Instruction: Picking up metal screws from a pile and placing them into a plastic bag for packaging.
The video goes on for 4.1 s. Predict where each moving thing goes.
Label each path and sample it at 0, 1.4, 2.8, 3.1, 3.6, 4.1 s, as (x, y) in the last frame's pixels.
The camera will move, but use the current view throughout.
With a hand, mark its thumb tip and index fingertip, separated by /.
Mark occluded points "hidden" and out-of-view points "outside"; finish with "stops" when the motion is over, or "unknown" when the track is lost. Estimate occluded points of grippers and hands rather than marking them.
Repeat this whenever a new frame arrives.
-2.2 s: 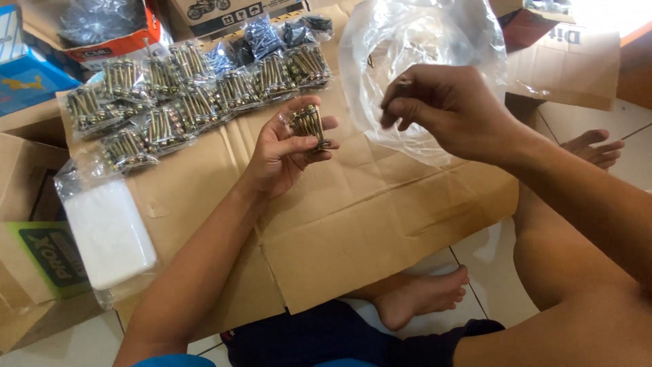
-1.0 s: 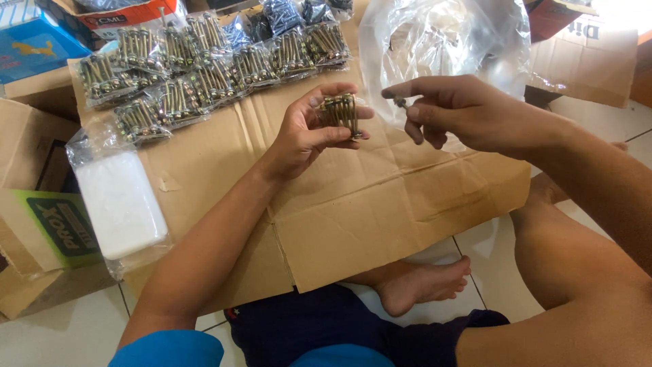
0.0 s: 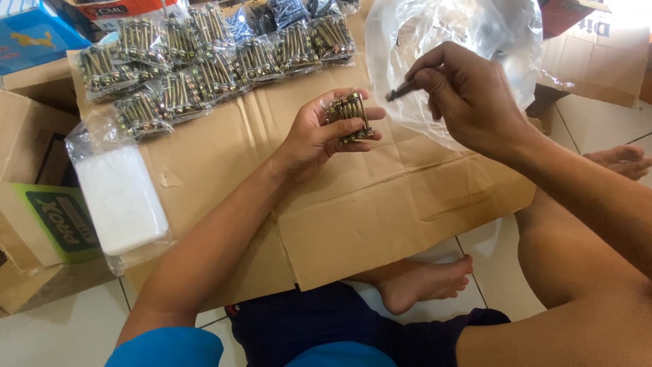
small clear bag of screws: (347, 116) (340, 113) (303, 80) (270, 57) (281, 63) (299, 73)
brass-colored metal screw: (401, 91) (362, 109) hidden hidden hidden hidden
left hand: (356, 125)/(365, 93) (345, 107)/(354, 87) (311, 75)/(315, 46) (268, 52)/(266, 22) (261, 46)/(283, 25) (306, 77)/(302, 39)
right hand: (419, 77)/(416, 78) (392, 119)/(383, 110) (444, 51)/(432, 43) (419, 43)/(410, 50) (402, 34)/(408, 30) (420, 17)/(426, 10)

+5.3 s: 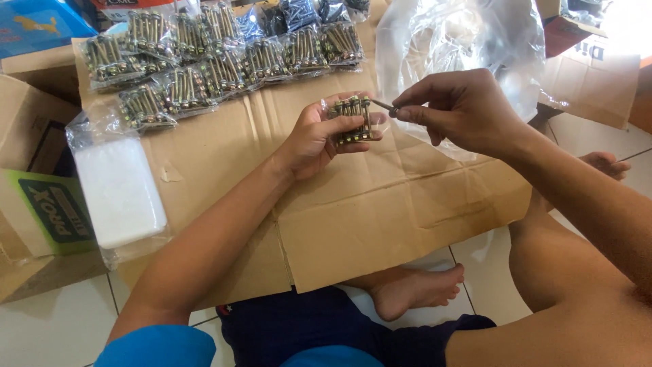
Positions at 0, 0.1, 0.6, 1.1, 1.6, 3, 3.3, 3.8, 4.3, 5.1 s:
small clear bag of screws: (350, 120) (351, 121) (354, 121) (358, 123) (345, 106) (334, 93) (336, 97) (341, 104) (348, 113) (352, 116)
brass-colored metal screw: (384, 106) (379, 108) (374, 117) (378, 120) hidden hidden hidden hidden hidden hidden
brass-colored metal screw: hidden hidden hidden hidden hidden hidden hidden (423, 60) (437, 63) (401, 96)
left hand: (356, 120)/(367, 94) (356, 121)/(368, 93) (357, 120)/(371, 105) (362, 128)/(377, 98) (344, 107)/(358, 77) (324, 99)/(343, 66) (327, 100)/(346, 67) (329, 94)/(352, 69) (342, 108)/(360, 85) (350, 112)/(364, 88)
right hand: (404, 117)/(400, 110) (406, 114)/(392, 113) (402, 124)/(391, 122) (408, 125)/(394, 93) (482, 46)/(477, 12) (412, 45)/(420, 45) (424, 41)/(425, 48) (434, 57)/(429, 53) (446, 84)/(436, 43) (423, 97)/(413, 91)

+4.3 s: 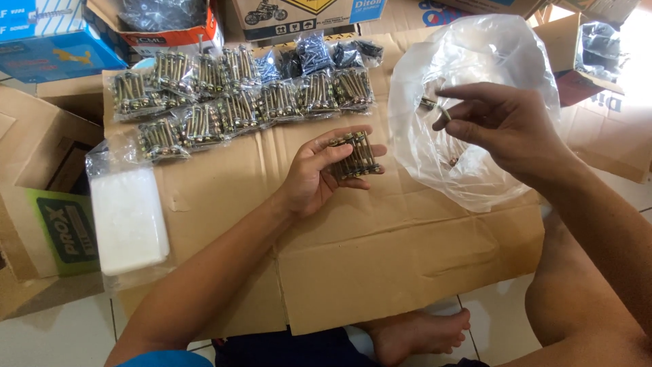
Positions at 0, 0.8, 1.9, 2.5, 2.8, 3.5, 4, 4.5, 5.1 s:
small clear bag of screws: (354, 155) (357, 158) (360, 160) (360, 165) (363, 164) (360, 155) (314, 113) (291, 95) (305, 100)
brass-colored metal screw: (442, 112) (406, 142) (375, 168) hidden hidden hidden hidden hidden hidden
left hand: (347, 151)/(366, 128) (354, 155)/(370, 131) (362, 155)/(372, 133) (364, 161)/(375, 140) (366, 160)/(376, 135) (358, 152)/(372, 130) (304, 107)/(320, 84) (268, 88)/(293, 64) (316, 123)/(310, 70)
right hand: (451, 133)/(442, 94) (427, 146)/(418, 138) (385, 169)/(384, 156) (379, 180)/(371, 173) (400, 150)/(375, 167) (400, 166)/(390, 156) (455, 105)/(438, 101) (437, 86)/(443, 96) (446, 94)/(439, 96)

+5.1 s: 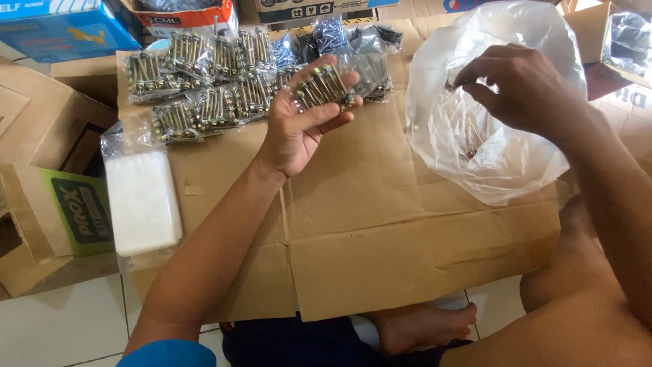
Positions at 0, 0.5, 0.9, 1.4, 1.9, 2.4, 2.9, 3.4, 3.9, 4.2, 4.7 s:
small clear bag of screws: (322, 88) (366, 132) (375, 144) (375, 144) (376, 147) (377, 150) (374, 149) (371, 145) (360, 131) (312, 87) (299, 76)
brass-colored metal screw: (451, 87) (439, 118) (411, 145) (390, 149) (387, 152) hidden hidden hidden hidden hidden hidden
left hand: (333, 112)/(328, 56) (374, 157)/(379, 105) (367, 154)/(386, 115) (368, 149)/(383, 112) (371, 158)/(387, 116) (373, 144)/(391, 121) (372, 142)/(391, 119) (374, 142)/(383, 112) (365, 133)/(372, 99) (310, 84)/(313, 49) (282, 69)/(294, 41)
right hand: (468, 85)/(460, 87) (460, 115)/(455, 116) (429, 153)/(426, 138) (410, 150)/(410, 137) (414, 166)/(404, 146) (416, 167)/(404, 159) (407, 162)/(402, 159) (407, 148)/(402, 139) (472, 105)/(451, 102) (464, 100)/(446, 91) (458, 82)/(464, 93)

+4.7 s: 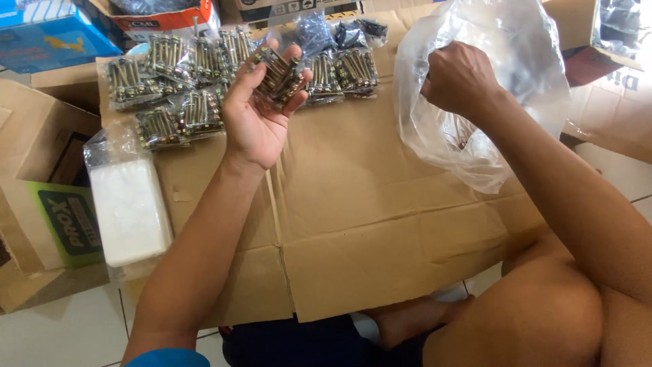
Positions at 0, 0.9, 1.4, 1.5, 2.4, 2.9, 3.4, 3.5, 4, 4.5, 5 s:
small clear bag of screws: (277, 75) (330, 112) (344, 124) (344, 124) (345, 129) (350, 129) (354, 136) stops
brass-colored metal screw: hidden (421, 66) (365, 115) (361, 117) hidden hidden hidden hidden hidden hidden hidden
left hand: (259, 70)/(270, 39) (340, 117)/(341, 84) (332, 110)/(353, 91) (337, 117)/(353, 91) (346, 124)/(354, 94) (349, 128)/(355, 92) (344, 137)/(362, 103) (344, 138)/(364, 100) (337, 144)/(363, 100) stops
right hand: (443, 75)/(449, 85) (447, 70)/(436, 55) (380, 113)/(386, 111) (378, 111)/(375, 105) (378, 130)/(381, 118) (378, 123)/(378, 114) (387, 138)/(392, 141) (387, 134)/(392, 137) (392, 147)/(386, 133) (384, 129)/(391, 121) (385, 132)/(379, 128)

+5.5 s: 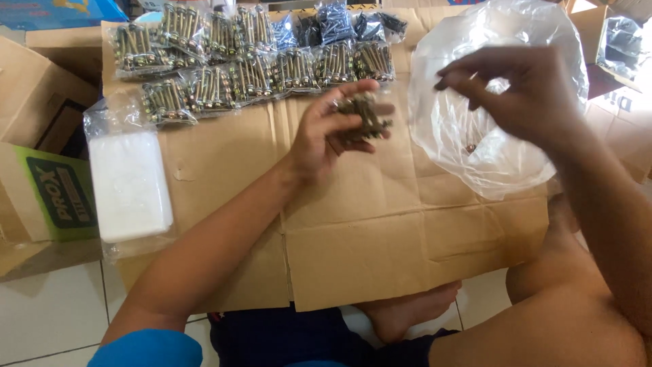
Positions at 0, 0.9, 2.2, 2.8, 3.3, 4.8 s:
small clear bag of screws: (362, 117) (341, 96) (359, 118) (366, 121) (368, 130) (297, 61)
brass-colored metal screw: hidden hidden (453, 68) (407, 107) (387, 124) hidden
left hand: (364, 117)/(375, 84) (337, 100)/(344, 61) (351, 102)/(371, 88) (360, 110)/(379, 91) (366, 119)/(380, 98) (280, 54)/(287, 16)
right hand: (451, 84)/(449, 74) (466, 66)/(466, 79) (453, 84)/(456, 62) (412, 114)/(422, 101) (399, 122)/(405, 121) (463, 69)/(465, 60)

